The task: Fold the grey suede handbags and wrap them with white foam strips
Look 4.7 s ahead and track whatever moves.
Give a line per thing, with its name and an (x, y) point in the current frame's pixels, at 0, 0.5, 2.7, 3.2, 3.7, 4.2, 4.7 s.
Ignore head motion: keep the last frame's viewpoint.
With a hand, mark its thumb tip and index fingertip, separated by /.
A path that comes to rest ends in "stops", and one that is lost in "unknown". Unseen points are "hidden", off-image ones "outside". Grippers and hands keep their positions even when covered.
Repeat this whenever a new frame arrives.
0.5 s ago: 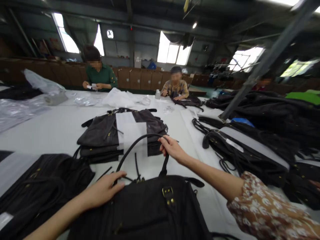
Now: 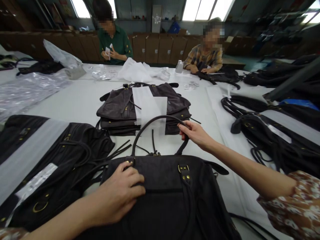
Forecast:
grey suede handbag: (162, 203) (167, 186) (176, 177) (172, 173) (194, 181) (206, 177) (208, 172)
white serrated plastic tie: hidden hidden hidden hidden outside (240, 169) (177, 129)
left hand: (136, 203)/(143, 200) (140, 189)/(137, 192) (188, 107)/(175, 118) (189, 111)/(177, 121) (181, 108)/(171, 117) (187, 110)/(177, 115) (185, 110)/(172, 117)

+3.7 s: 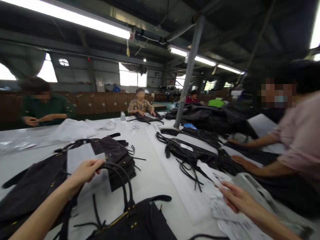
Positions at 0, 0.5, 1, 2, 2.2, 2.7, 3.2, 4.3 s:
grey suede handbag: (133, 228) (138, 215) (139, 208) (144, 204) (140, 204) (140, 203) (138, 204) (138, 206)
white serrated plastic tie: (208, 173) (154, 192) (107, 180) (103, 157) (104, 154) (103, 157) (106, 162) (103, 156)
left hand: (109, 160)/(106, 169) (112, 161)/(109, 166) (109, 162)/(105, 169) (108, 157)/(107, 160) (105, 153)/(106, 155) (105, 151)/(105, 152) (105, 153)/(107, 153) (106, 157)/(109, 156)
right hand: (221, 187)/(217, 190) (159, 198)/(160, 204) (104, 172)/(103, 175) (101, 161)/(101, 164) (102, 152)/(104, 155) (101, 151)/(103, 160) (101, 153)/(107, 162) (103, 156)/(102, 161)

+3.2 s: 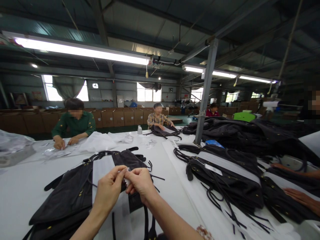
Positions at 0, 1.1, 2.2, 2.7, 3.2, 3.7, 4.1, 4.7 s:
grey suede handbag: (160, 237) (160, 239) outside outside outside (149, 236) outside outside
white serrated plastic tie: (126, 178) (124, 171) (120, 180) (117, 174) (114, 170) (114, 171) (115, 168) (111, 168)
left hand: (126, 169)/(127, 168) (127, 173)/(128, 172) (124, 169)/(119, 174) (119, 162)/(117, 165) (119, 159)/(116, 163) (115, 156)/(113, 159) outside/(116, 231) outside
right hand: (123, 168)/(127, 179) (125, 172)/(123, 177) (121, 173)/(123, 168) (122, 175)/(118, 178) (114, 180)/(110, 176) (113, 184)/(111, 185) (116, 183)/(112, 172) (113, 176)/(110, 170)

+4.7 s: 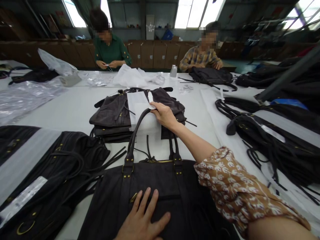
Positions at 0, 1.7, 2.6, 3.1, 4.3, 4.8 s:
grey suede handbag: (153, 210) outside outside outside outside outside
left hand: (160, 237)/(174, 212) outside outside outside outside/(159, 232) outside/(160, 229)
right hand: (152, 110)/(149, 103) outside unknown

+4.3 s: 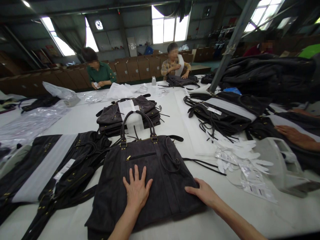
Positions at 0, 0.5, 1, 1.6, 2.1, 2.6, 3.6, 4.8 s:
grey suede handbag: (142, 183) (144, 180) (143, 180) (139, 182) (139, 180) (148, 182) (154, 165) (150, 170)
left hand: (148, 179)/(145, 167) (148, 178)/(145, 166) (147, 178)/(143, 166) (102, 227)/(112, 200) (169, 212)/(179, 187) (177, 216)/(179, 192) (175, 152)/(172, 157) (174, 148)/(171, 141)
right hand: (187, 187)/(187, 185) (183, 181)/(179, 178) (183, 180)/(180, 176) (181, 213)/(175, 183) (188, 199)/(179, 182) (208, 183)/(203, 175) (179, 143)/(171, 142) (196, 162)/(182, 164)

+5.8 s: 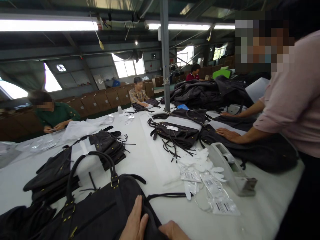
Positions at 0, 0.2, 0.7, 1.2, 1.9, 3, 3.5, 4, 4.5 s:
grey suede handbag: (102, 217) outside outside outside outside (89, 234) outside outside outside
left hand: (140, 214)/(140, 199) (144, 221)/(141, 203) (144, 223)/(141, 202) outside/(141, 204) (152, 235)/(143, 204) (157, 238)/(144, 204) (151, 232)/(143, 204) unknown

